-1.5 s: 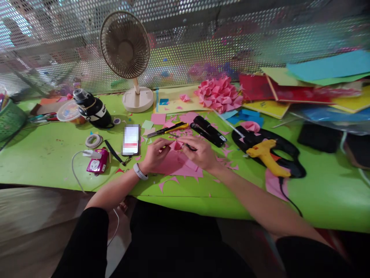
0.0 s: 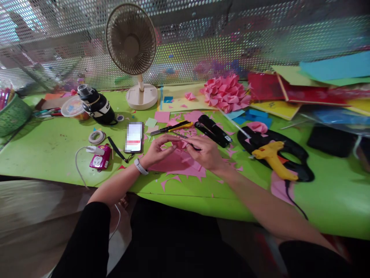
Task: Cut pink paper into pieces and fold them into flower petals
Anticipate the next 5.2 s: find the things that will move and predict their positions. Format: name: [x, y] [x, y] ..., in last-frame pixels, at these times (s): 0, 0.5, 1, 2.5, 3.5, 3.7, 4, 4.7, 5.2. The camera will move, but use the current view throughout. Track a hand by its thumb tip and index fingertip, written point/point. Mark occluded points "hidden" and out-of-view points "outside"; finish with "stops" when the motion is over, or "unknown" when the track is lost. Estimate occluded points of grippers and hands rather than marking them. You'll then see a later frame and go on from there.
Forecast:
folded pink paper flower: [180, 144] [180, 145] [180, 143] [178, 128] [178, 133] [179, 134] [178, 135] [180, 134] [176, 132]
left hand: [177, 147]/[182, 141] [176, 147]/[181, 141] [175, 146]/[179, 140] [174, 130]/[179, 127] [173, 134]/[176, 131] [174, 135]/[178, 132] [176, 136]/[177, 137] [177, 139]/[180, 134] [176, 132]/[176, 136]
right hand: [186, 145]/[179, 141] [186, 145]/[180, 141] [184, 145]/[178, 141] [182, 129]/[180, 129] [182, 134]/[179, 133] [182, 135]/[179, 132] [182, 134]/[178, 135] [182, 135]/[179, 136] [177, 131]/[179, 134]

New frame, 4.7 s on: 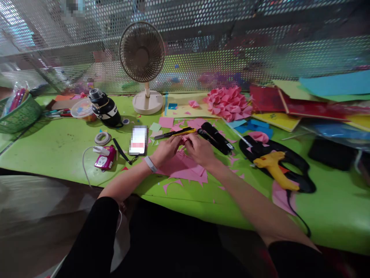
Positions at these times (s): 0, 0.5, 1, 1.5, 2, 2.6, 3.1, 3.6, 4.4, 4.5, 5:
folded pink paper flower: [184, 139] [180, 136] [184, 136] [187, 136] [184, 138] [182, 137] [172, 137] [174, 142] [181, 145] stops
left hand: [180, 144]/[184, 139] [180, 137]/[180, 140] [180, 134]/[179, 136] [181, 137]/[183, 135] [180, 134]/[182, 136] [180, 131]/[180, 135] [170, 132]/[171, 137] [173, 134]/[173, 134] [181, 145]/[182, 141] [181, 146]/[182, 140] [181, 149]/[183, 140]
right hand: [186, 140]/[183, 141] [181, 136]/[183, 139] [187, 136]/[189, 138] [189, 134]/[191, 136] [185, 137]/[189, 140] [184, 136]/[188, 139] [184, 149]/[182, 148] [188, 138]/[189, 137] [184, 140]/[187, 137] stops

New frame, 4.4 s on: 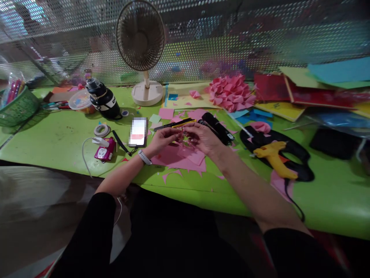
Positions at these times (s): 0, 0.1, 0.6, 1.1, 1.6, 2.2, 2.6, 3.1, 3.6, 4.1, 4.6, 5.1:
right hand: [184, 130]/[186, 127] [184, 130]/[186, 127] [184, 130]/[186, 127] [195, 122]/[191, 121] [182, 130]/[183, 133] [184, 127]/[185, 131] [190, 123]/[190, 126] [192, 149]/[192, 150] [191, 147]/[190, 147] [193, 145]/[191, 144] [199, 144]/[193, 144] [200, 142]/[194, 144]

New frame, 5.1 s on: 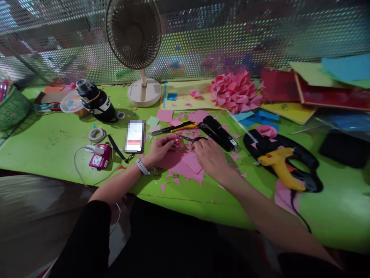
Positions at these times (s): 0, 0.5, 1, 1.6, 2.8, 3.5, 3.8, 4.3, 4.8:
left hand: [176, 141]/[179, 137] [183, 149]/[186, 148] [184, 152]/[186, 150] [180, 146]/[181, 146] [181, 149]/[180, 148] [183, 151]/[183, 150] [182, 148]/[182, 148] [182, 149]/[183, 146] [182, 149]/[183, 149]
right hand: [201, 148]/[194, 149] [192, 149]/[188, 149] [188, 150]/[186, 149] [182, 150]/[182, 150] [183, 148]/[184, 145] [184, 146]/[186, 146] [183, 147]/[185, 147] [183, 147]/[188, 150] [183, 151]/[184, 152]

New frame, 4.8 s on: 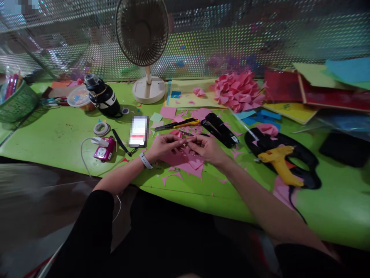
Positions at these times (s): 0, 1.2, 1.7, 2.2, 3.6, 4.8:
left hand: [185, 143]/[185, 143] [183, 143]/[181, 143] [184, 143]/[184, 142] [180, 135]/[176, 140] [182, 142]/[182, 140] [183, 143]/[182, 140]
right hand: [185, 144]/[186, 146] [184, 145]/[181, 146] [183, 148]/[180, 146] [188, 141]/[186, 137] [184, 145]/[180, 144] [184, 145]/[180, 145]

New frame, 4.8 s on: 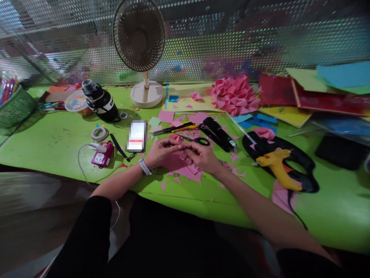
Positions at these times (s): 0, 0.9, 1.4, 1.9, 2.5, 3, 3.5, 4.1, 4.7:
left hand: [181, 148]/[180, 145] [181, 149]/[181, 145] [174, 138]/[173, 139] [180, 143]/[180, 144] [180, 146]/[181, 144] [180, 145]/[184, 139] [185, 149]/[186, 146] [178, 141]/[178, 141] [180, 146]/[180, 143]
right hand: [183, 150]/[179, 150] [183, 150]/[180, 151] [187, 146]/[184, 142] [185, 149]/[180, 149] [182, 152]/[181, 146] [184, 150]/[186, 149] [190, 143]/[193, 142] [191, 142]/[189, 135] [185, 147]/[184, 147]

